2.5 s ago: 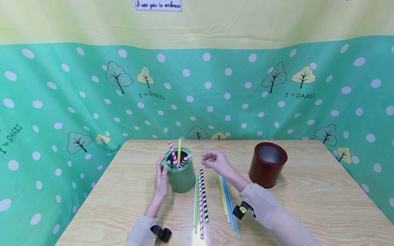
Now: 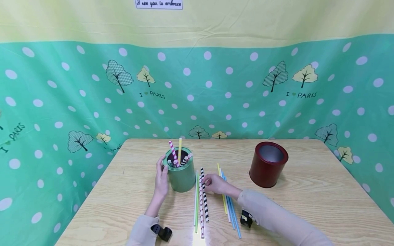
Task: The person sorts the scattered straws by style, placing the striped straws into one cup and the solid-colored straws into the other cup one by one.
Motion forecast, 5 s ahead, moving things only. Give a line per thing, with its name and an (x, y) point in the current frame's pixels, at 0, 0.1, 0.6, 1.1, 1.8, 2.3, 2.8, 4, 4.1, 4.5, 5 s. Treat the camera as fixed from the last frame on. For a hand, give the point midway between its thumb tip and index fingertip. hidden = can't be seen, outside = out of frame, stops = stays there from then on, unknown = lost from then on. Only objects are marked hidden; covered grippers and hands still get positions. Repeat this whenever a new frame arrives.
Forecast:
black-and-white striped straw: (204, 195) (204, 195) (204, 195) (205, 195) (206, 195) (210, 194) (211, 194) (211, 184) (210, 183) (209, 179) (209, 172)
right hand: (201, 189) (200, 190) (200, 191) (200, 192) (202, 193) (203, 193) (204, 191) (206, 179) (206, 178) (205, 175) (207, 169)

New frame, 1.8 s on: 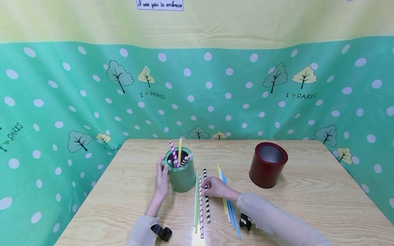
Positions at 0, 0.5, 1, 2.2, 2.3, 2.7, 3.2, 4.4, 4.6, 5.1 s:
black-and-white striped straw: (206, 195) (210, 194) (211, 194) (211, 184) (210, 184) (209, 179) (209, 172) (207, 143) (207, 137) (200, 132)
right hand: (202, 193) (203, 194) (204, 191) (206, 179) (206, 178) (205, 175) (207, 169) (204, 144) (204, 138) (199, 130)

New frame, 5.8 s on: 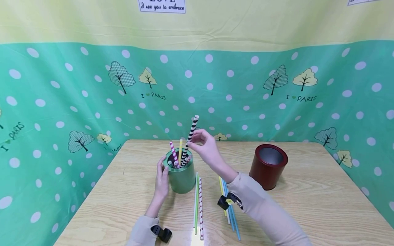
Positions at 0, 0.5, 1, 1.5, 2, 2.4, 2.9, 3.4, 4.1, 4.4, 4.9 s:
black-and-white striped straw: (189, 141) (168, 158) stops
right hand: (187, 140) (189, 143) (196, 154) (199, 165) (198, 176) (198, 182) (198, 189) (198, 192) (197, 194) stops

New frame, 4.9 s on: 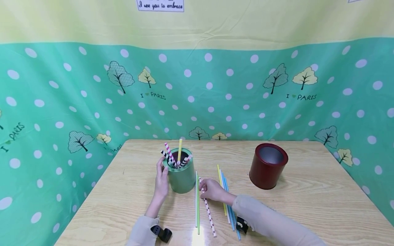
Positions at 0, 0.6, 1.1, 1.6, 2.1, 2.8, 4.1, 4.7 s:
white straw with pink hearts: (207, 206) (208, 205) (211, 204) (210, 200) (209, 195) (209, 181) (205, 148) (201, 138)
right hand: (198, 195) (199, 195) (201, 193) (202, 187) (202, 181) (204, 167) (205, 141) (205, 132)

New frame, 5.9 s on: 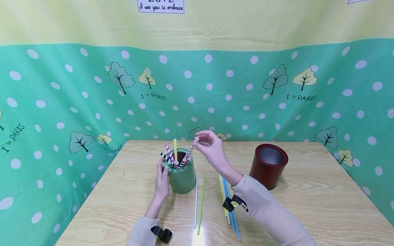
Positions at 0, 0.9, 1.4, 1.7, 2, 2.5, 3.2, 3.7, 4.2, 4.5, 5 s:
left hand: (162, 164) (160, 165) (158, 173) (163, 180) (173, 185) (186, 190) (195, 196) (197, 196) (199, 196) stops
right hand: (193, 140) (224, 156) (246, 160) (260, 162) (269, 163) (277, 166) stops

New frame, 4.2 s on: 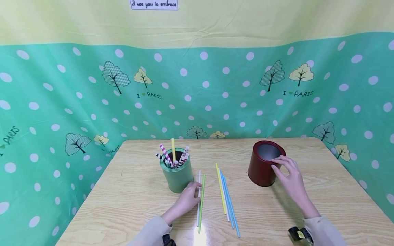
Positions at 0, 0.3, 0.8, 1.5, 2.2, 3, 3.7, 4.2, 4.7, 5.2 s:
plain white straw: (199, 198) (198, 197) (200, 197) (203, 193) (213, 184) (224, 170) (236, 153) (243, 147) (252, 141) (258, 140)
left hand: (198, 194) (198, 193) (199, 193) (203, 190) (212, 183) (222, 171) (236, 160) (244, 151) (253, 145) (259, 143)

